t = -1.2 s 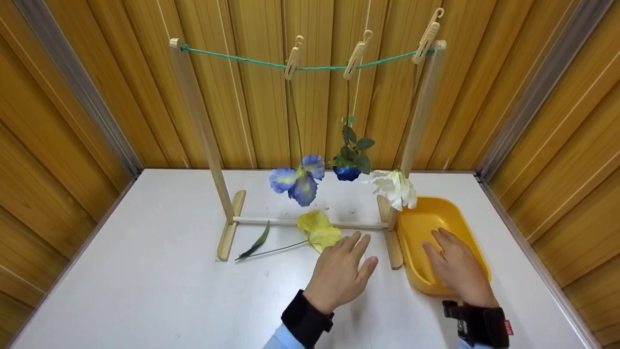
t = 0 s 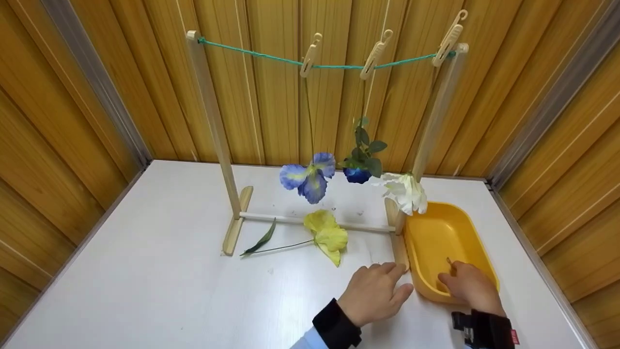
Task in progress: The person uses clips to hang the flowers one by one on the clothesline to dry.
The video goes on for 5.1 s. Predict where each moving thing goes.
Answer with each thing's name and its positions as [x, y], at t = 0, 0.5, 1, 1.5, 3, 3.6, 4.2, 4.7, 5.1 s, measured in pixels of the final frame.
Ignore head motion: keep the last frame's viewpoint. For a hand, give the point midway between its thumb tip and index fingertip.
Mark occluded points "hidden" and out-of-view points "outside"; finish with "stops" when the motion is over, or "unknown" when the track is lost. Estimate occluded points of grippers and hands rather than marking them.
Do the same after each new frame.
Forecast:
beige plastic clothespin: [451, 267] [452, 259] [421, 255] [382, 245] [365, 248] [370, 249] [379, 247] [385, 244] [384, 244]
left hand: [414, 279] [404, 275] [385, 265] [372, 254] [368, 261] [357, 257] [316, 243] [298, 246] [291, 251]
right hand: [451, 276] [451, 270] [423, 250] [386, 245] [371, 248] [373, 249] [381, 248] [387, 245] [387, 246]

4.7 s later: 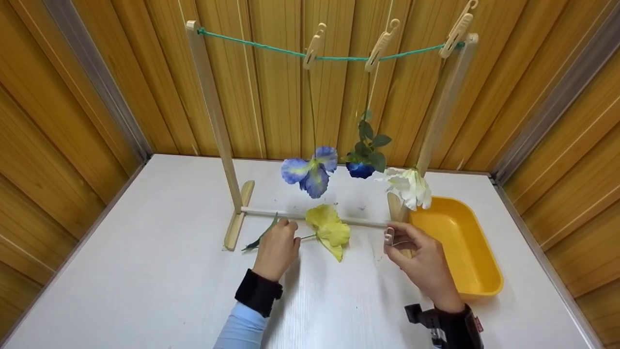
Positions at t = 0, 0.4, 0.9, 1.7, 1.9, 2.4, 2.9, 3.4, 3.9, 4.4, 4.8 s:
yellow artificial flower with green stem: [319, 234] [319, 234] [319, 235] [313, 266] [310, 265] [303, 260] [296, 253] [285, 248] [284, 245] [281, 241] [275, 234]
beige plastic clothespin: [388, 239] [388, 240] [387, 241] [386, 242] [386, 242] [386, 241] [384, 241] [381, 240] [369, 234] [352, 211] [338, 190]
left hand: [301, 241] [293, 246] [294, 248] [291, 242] [289, 238] [286, 224] [284, 216] [284, 213] [282, 212] [279, 206] [278, 196]
right hand: [391, 240] [391, 241] [389, 242] [388, 244] [388, 244] [387, 242] [387, 243] [384, 241] [372, 235] [355, 212] [341, 192]

